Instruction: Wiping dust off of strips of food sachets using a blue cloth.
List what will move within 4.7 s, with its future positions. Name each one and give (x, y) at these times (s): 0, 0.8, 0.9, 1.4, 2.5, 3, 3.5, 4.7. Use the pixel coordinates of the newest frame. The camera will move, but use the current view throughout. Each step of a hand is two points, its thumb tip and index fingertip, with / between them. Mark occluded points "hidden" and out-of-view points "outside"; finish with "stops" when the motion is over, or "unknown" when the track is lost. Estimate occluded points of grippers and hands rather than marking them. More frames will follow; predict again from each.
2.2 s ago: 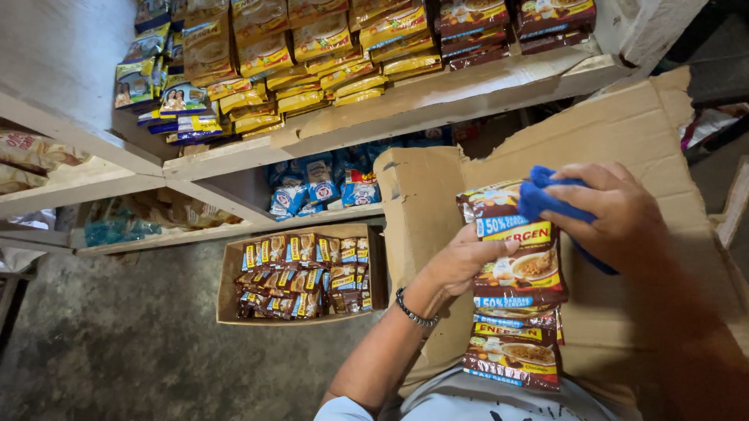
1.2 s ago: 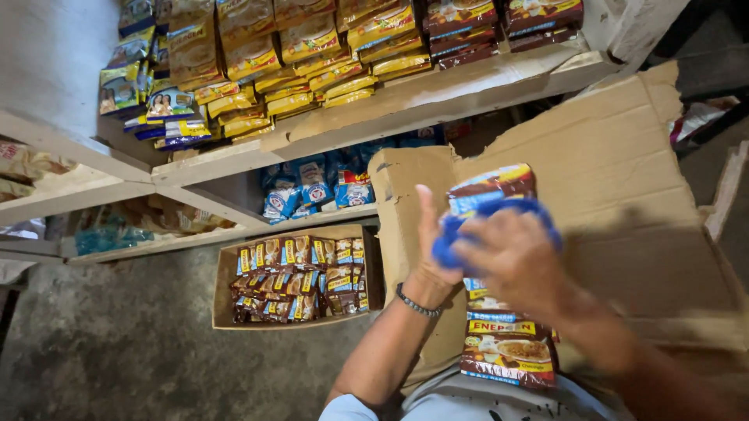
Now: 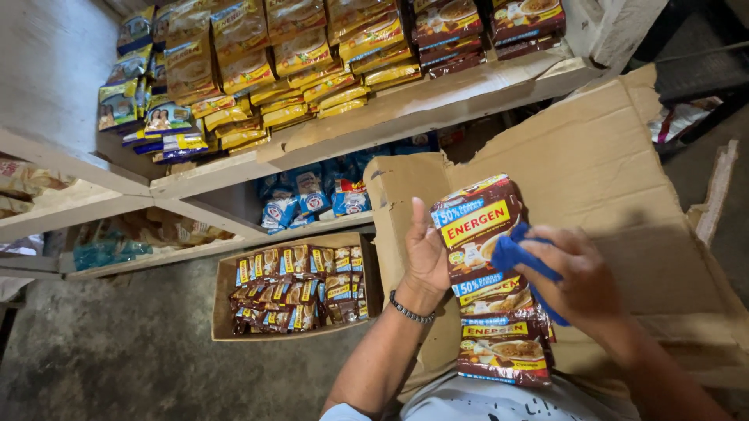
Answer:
blue cloth: (523, 260) (497, 273) (470, 272) (529, 210) (475, 185) (453, 244) (452, 199) (460, 202)
strip of brown Energen sachets: (485, 248) (484, 249) (487, 253) (496, 265) (469, 257) (474, 252) (480, 261) (477, 253)
left hand: (415, 197)/(458, 208) (411, 194)/(466, 199) (422, 192)/(472, 202) (454, 219)/(487, 215) (448, 236)/(458, 209) (421, 198)/(462, 198) (447, 214)/(467, 219) (471, 225)/(476, 213)
right hand: (520, 267)/(522, 243) (482, 295)/(468, 274) (487, 285)/(471, 262) (524, 209)/(521, 188) (472, 190)/(475, 173) (432, 276)/(420, 266) (447, 210)/(453, 195) (464, 202)/(463, 192)

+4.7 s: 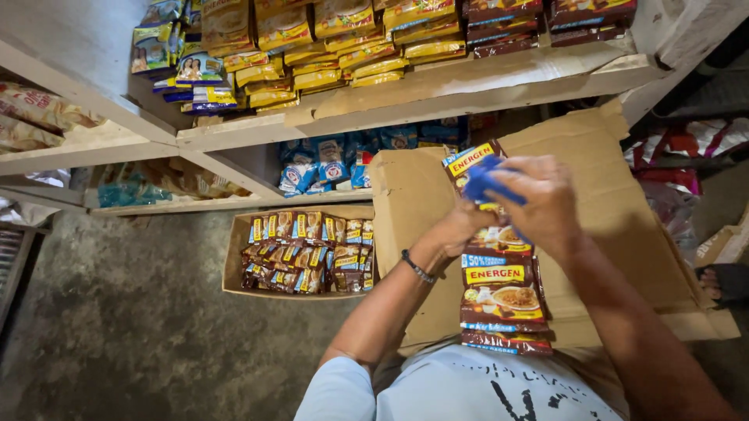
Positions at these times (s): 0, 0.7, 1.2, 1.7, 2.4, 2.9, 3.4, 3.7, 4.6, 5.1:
blue cloth: (489, 187) (513, 176) (501, 207) (544, 184) (524, 188) (502, 174) (481, 184) (471, 227) (477, 211) (500, 147)
strip of brown Energen sachets: (496, 241) (495, 234) (494, 232) (501, 224) (495, 235) (506, 236) (502, 241) (505, 231) (496, 228) (496, 223)
left hand: (494, 212)/(501, 201) (476, 210)/(493, 194) (432, 177)/(487, 183) (476, 198)/(500, 197) (438, 167)/(489, 174) (459, 175)/(496, 179) (446, 166)/(482, 171) (439, 166)/(496, 177) (426, 172)/(481, 175) (437, 172)/(491, 170)
right hand: (493, 188)/(494, 177) (504, 187)/(506, 173) (494, 234)/(482, 219) (535, 175)/(543, 162) (511, 207)/(501, 193) (502, 178)/(495, 164) (448, 225)/(459, 202) (450, 260)/(444, 243) (462, 242)/(449, 229) (495, 163)/(496, 141)

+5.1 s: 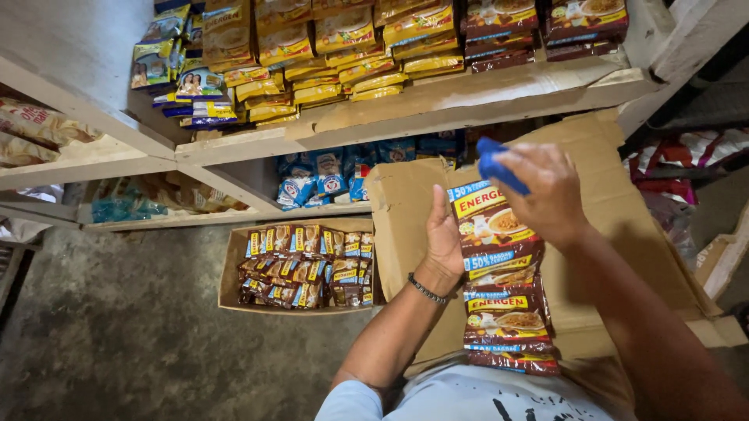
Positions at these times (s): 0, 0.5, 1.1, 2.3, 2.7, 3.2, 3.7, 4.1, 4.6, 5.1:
blue cloth: (499, 166) (523, 237) (549, 154) (525, 142) (482, 237) (517, 145) (502, 247) (552, 151) (538, 236) (533, 180)
strip of brown Energen sachets: (496, 241) (499, 242) (514, 240) (519, 237) (510, 223) (505, 244) (498, 230) (511, 248) (500, 232) (501, 218)
left hand: (436, 189)/(490, 188) (443, 185)/(486, 195) (465, 190)/(502, 198) (445, 173)/(524, 176) (438, 166)/(517, 159) (443, 179)/(505, 184) (430, 171)/(512, 164) (447, 171)/(512, 179) (442, 168)/(489, 173) (457, 166)/(496, 154)
right hand: (494, 182)/(495, 160) (518, 264)/(515, 239) (541, 169)/(552, 140) (508, 180)/(495, 153) (465, 275)/(447, 255) (499, 166)/(505, 139) (485, 272)/(471, 257) (532, 177)/(541, 151) (531, 271)/(520, 246) (518, 200)/(523, 174)

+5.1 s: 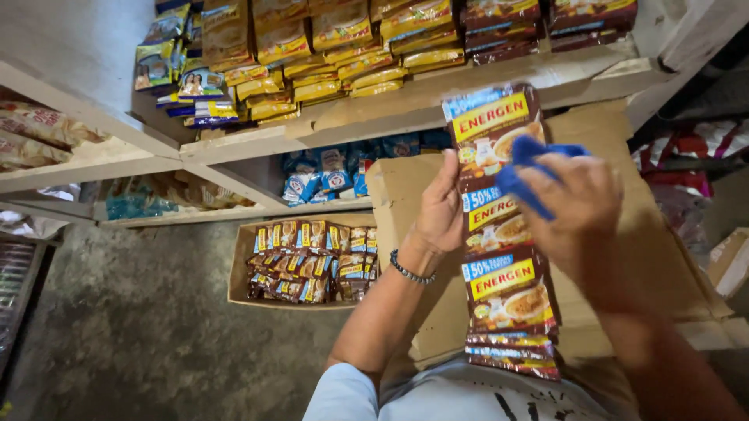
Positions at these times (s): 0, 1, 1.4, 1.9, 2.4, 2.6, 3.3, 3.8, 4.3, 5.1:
blue cloth: (532, 173) (501, 169) (485, 193) (486, 157) (496, 178) (504, 140) (534, 168) (552, 164) (506, 178) (520, 167)
strip of brown Energen sachets: (501, 213) (503, 227) (507, 237) (505, 247) (503, 245) (498, 233) (501, 237) (506, 239) stops
left hand: (455, 161)/(495, 148) (422, 150)/(482, 138) (435, 161)/(486, 142) (437, 169)/(481, 161) (441, 171)/(489, 176) (448, 175)/(489, 179) (460, 188)/(494, 195) (505, 213)/(503, 204) (504, 224)/(504, 214) (493, 228)/(494, 215)
right hand: (518, 194)/(522, 168) (478, 203)/(465, 183) (464, 223)/(451, 208) (465, 178)/(465, 160) (482, 207)/(473, 190) (497, 160)/(500, 140) (526, 185)/(533, 163) (546, 174)/(562, 154) (497, 197)/(502, 173) (508, 181)/(520, 156)

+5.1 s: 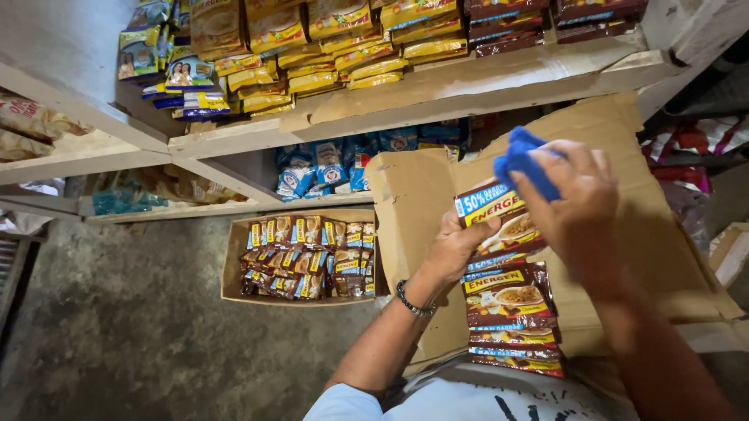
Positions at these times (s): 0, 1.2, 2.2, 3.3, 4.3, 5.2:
blue cloth: (527, 164) (532, 149) (479, 149) (551, 144) (475, 202) (504, 179)
strip of brown Energen sachets: (506, 241) (502, 241) (493, 240) (492, 223) stops
left hand: (496, 226)/(497, 213) (486, 209)/(499, 205) (427, 165)/(470, 161) (459, 178)/(484, 174) (432, 163)/(476, 172) (454, 167)/(489, 173)
right hand: (514, 178)/(526, 152) (513, 167)/(526, 145) (463, 163)/(463, 146) (546, 142)/(560, 124) (459, 225)/(454, 207) (495, 196)/(498, 177)

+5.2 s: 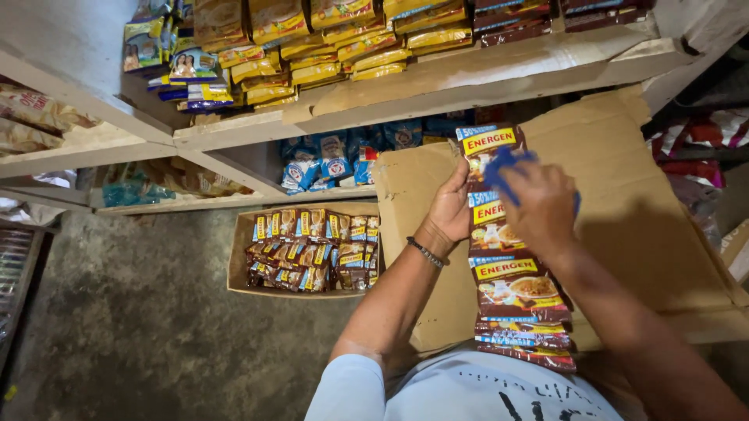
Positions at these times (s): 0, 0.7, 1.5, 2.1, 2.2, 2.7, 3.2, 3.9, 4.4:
blue cloth: (513, 173) (500, 149) (533, 202) (563, 184) (547, 181) (498, 149) (487, 189) (565, 202) (576, 181)
left hand: (461, 159)/(497, 166) (444, 157)/(497, 166) (455, 155)/(501, 162) (464, 159)/(502, 164) (458, 158)/(502, 163) (438, 161)/(484, 158) (433, 164)/(480, 160) (494, 190)/(509, 170) (479, 184)/(495, 182)
right hand: (502, 190)/(506, 170) (500, 173)/(494, 150) (531, 231)/(519, 211) (556, 194)/(566, 158) (540, 199)/(550, 162) (489, 175)/(481, 158) (476, 215)/(468, 199) (560, 217)/(556, 197) (577, 193)/(585, 172)

